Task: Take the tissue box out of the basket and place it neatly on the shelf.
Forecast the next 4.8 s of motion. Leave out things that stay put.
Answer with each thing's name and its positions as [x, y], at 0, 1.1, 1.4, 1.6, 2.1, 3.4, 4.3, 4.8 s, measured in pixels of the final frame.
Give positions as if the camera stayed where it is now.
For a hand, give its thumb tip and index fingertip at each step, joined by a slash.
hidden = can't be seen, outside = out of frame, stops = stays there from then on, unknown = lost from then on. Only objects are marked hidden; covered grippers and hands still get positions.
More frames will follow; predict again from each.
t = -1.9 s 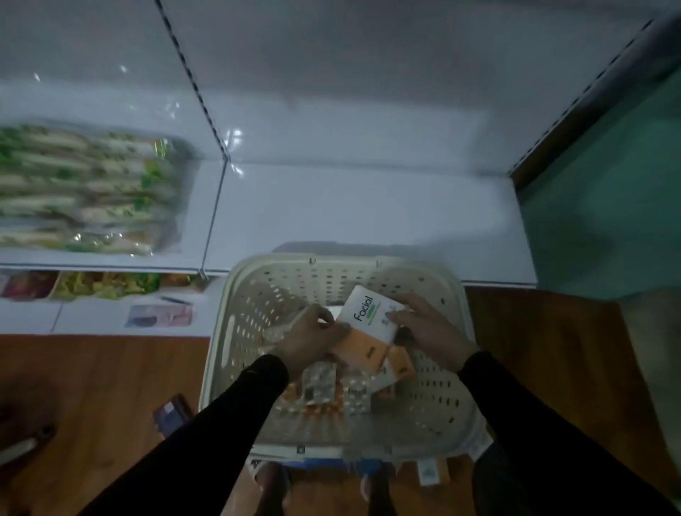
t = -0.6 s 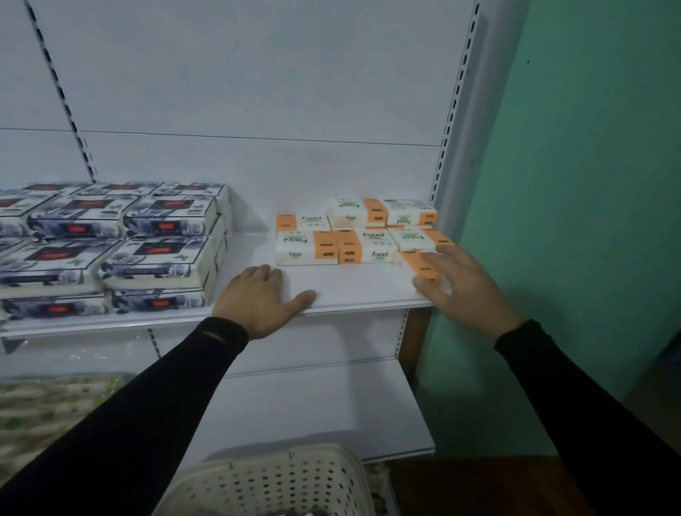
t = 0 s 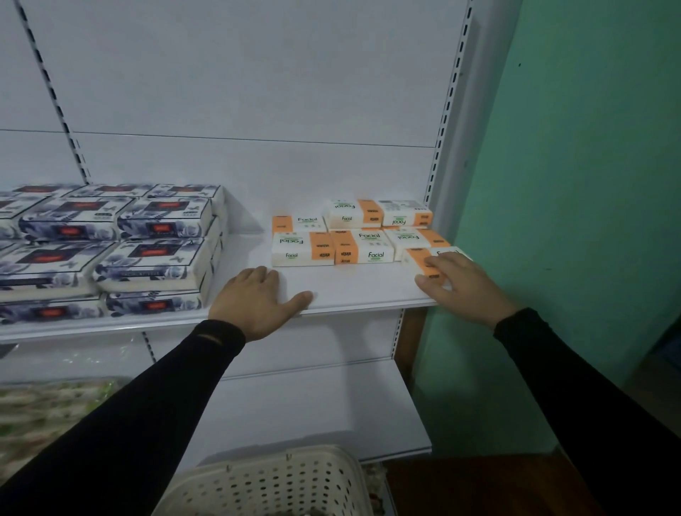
white and orange tissue pack: outside outside outside outside outside [359, 282] [364, 272] [368, 268]
left hand: [309, 295]/[273, 292] [292, 349]/[286, 320] [254, 480]/[252, 456] outside/[237, 512] outside [286, 291]/[275, 270] [299, 302]/[266, 293] [300, 301]/[266, 290]
right hand: [417, 276]/[427, 263] [353, 374]/[355, 342] [300, 483]/[302, 449] outside/[293, 494] outside [329, 320]/[367, 269] [331, 291]/[346, 263] [336, 282]/[348, 260]

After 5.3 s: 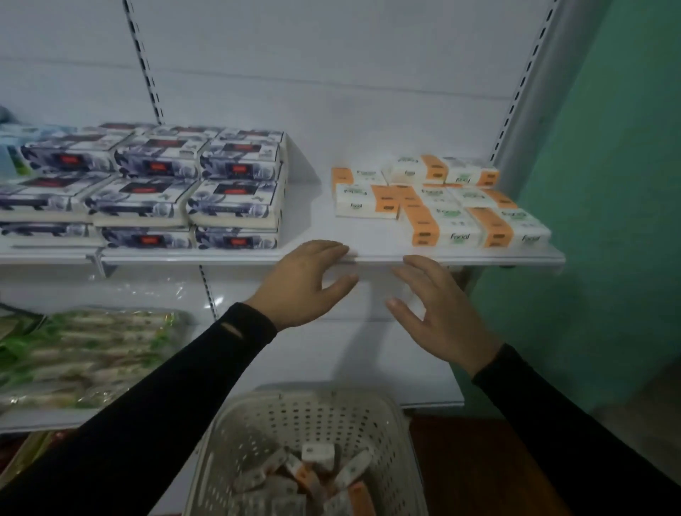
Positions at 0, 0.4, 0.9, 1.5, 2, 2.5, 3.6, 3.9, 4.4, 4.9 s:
white and orange tissue pack: [351, 501] [351, 501] [343, 505] [329, 449] [337, 347] [426, 212] [468, 195] [480, 184] stops
left hand: [356, 273]/[346, 244] [298, 411]/[295, 395] outside/[319, 498] [305, 454]/[296, 445] [300, 340]/[310, 333] [352, 254]/[340, 233] [369, 248]/[331, 240] stops
right hand: [390, 297]/[392, 271] [342, 403]/[348, 383] [348, 499]/[355, 504] [349, 440]/[347, 424] [354, 367]/[356, 327] [436, 240]/[449, 204] [446, 202]/[450, 186] [460, 189]/[467, 183] [461, 186]/[471, 182] [469, 190]/[478, 175]

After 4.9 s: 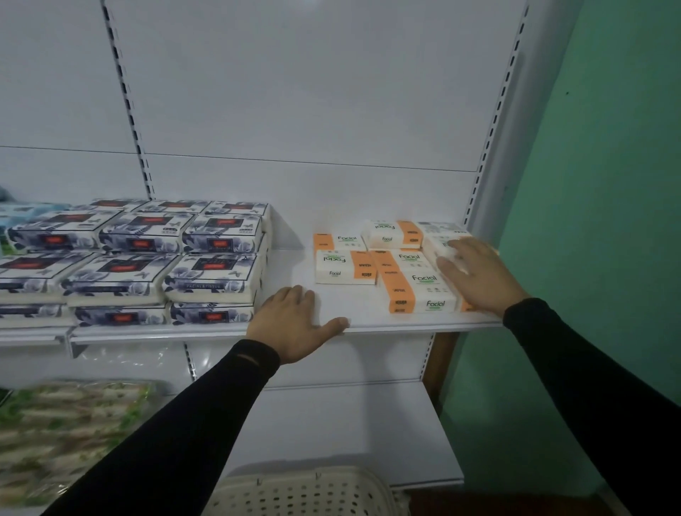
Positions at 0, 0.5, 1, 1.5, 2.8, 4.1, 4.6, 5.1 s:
white and orange tissue pack: outside outside outside outside [434, 284] [405, 254] [404, 254] [398, 259]
left hand: [344, 319]/[308, 314] [329, 400]/[330, 371] outside outside [363, 315]/[356, 271] [337, 314]/[302, 309] [336, 313]/[302, 308] [330, 373]/[329, 347]
right hand: [440, 259]/[448, 243] [387, 384]/[389, 355] outside outside [453, 295]/[461, 264] [379, 263]/[388, 246] [384, 260]/[390, 243] [381, 358]/[382, 325]

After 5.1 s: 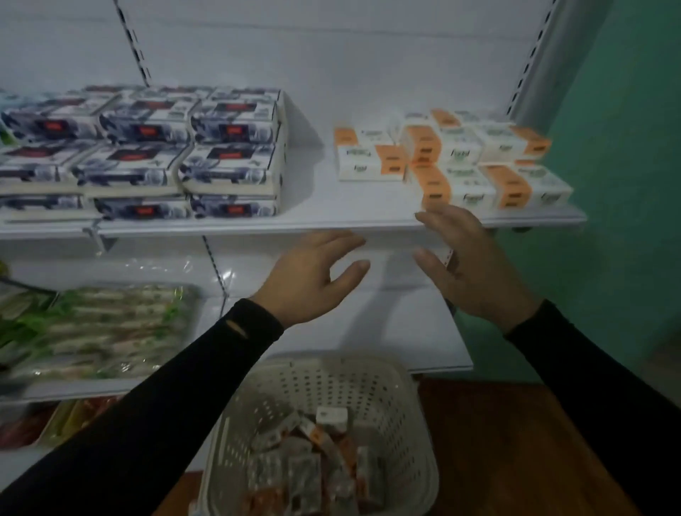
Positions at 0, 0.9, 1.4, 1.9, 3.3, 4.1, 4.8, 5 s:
white and orange tissue pack: [320, 439] [313, 430] [318, 390] [365, 282] [359, 111] [366, 121] stops
left hand: [364, 262]/[360, 240] [297, 440]/[296, 421] [302, 374]/[300, 375] [337, 272]/[341, 263] [381, 215]/[336, 202] [376, 209]/[336, 200] [371, 202]/[334, 210] [360, 205]/[350, 193]
right hand: [417, 248]/[417, 217] [313, 444]/[319, 433] [332, 395]/[327, 381] [385, 312]/[387, 278] [365, 119]/[375, 91] [338, 132]/[349, 124] [369, 131]/[367, 113] [406, 173]/[402, 150]

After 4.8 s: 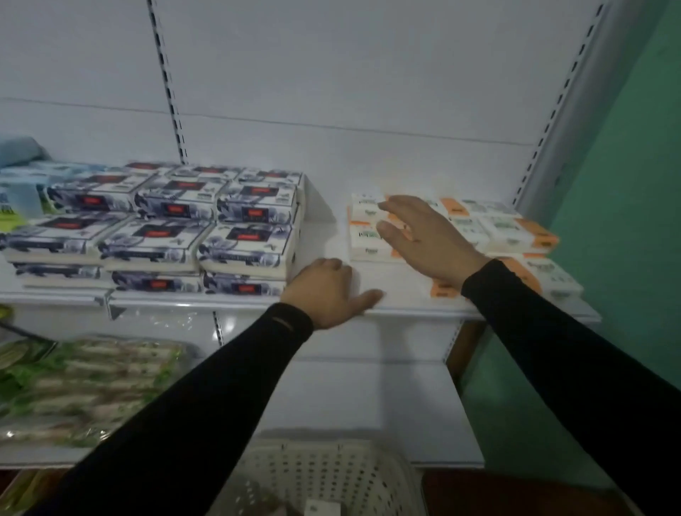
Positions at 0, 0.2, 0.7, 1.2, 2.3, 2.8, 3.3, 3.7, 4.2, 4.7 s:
white and orange tissue pack: [322, 509] [322, 509] [322, 509] [321, 511] [370, 409] [446, 244] [382, 206] [382, 227] stops
left hand: [379, 289]/[342, 291] [368, 294]/[359, 278] [321, 465]/[320, 441] [330, 513]/outside [332, 402]/[336, 387] [366, 275]/[358, 237] [376, 290]/[341, 283] [376, 290]/[341, 284] [376, 290]/[341, 286] [375, 288]/[344, 291]
right hand: [380, 223]/[379, 205] [416, 269]/[412, 245] [363, 467]/[363, 446] [334, 510]/[348, 505] [386, 384]/[381, 369] [461, 246]/[466, 214] [398, 216]/[388, 192] [383, 241]/[380, 210] [358, 240]/[365, 220] [383, 253]/[385, 228]

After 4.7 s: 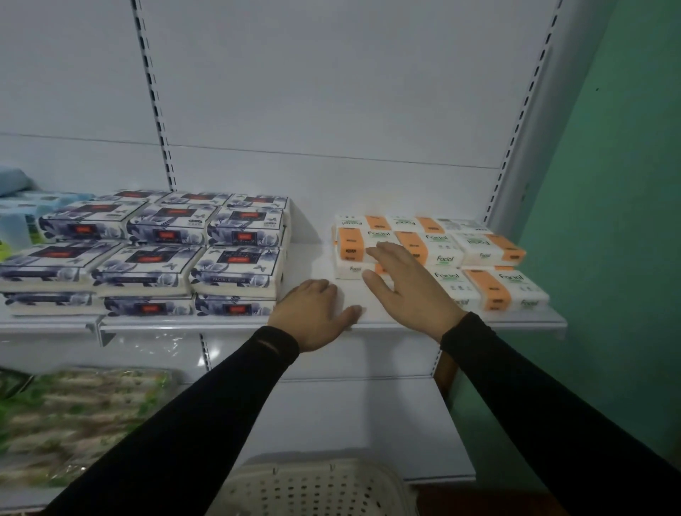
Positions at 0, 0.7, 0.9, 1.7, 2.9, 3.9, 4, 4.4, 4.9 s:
white and orange tissue pack: outside outside outside outside [362, 294] [361, 288] [363, 288] [365, 287] [364, 297]
left hand: [361, 304]/[332, 308] [291, 485]/[287, 462] outside outside [288, 288]/[289, 241] [273, 280]/[259, 248] [272, 280]/[258, 248] [272, 277]/[258, 244] [287, 365]/[285, 327]
right hand: [366, 271]/[368, 247] [327, 486]/[328, 460] outside/[299, 508] outside [358, 315]/[366, 278] [337, 313]/[348, 282] [341, 311]/[352, 285] [349, 306]/[357, 279] [339, 399]/[340, 365]

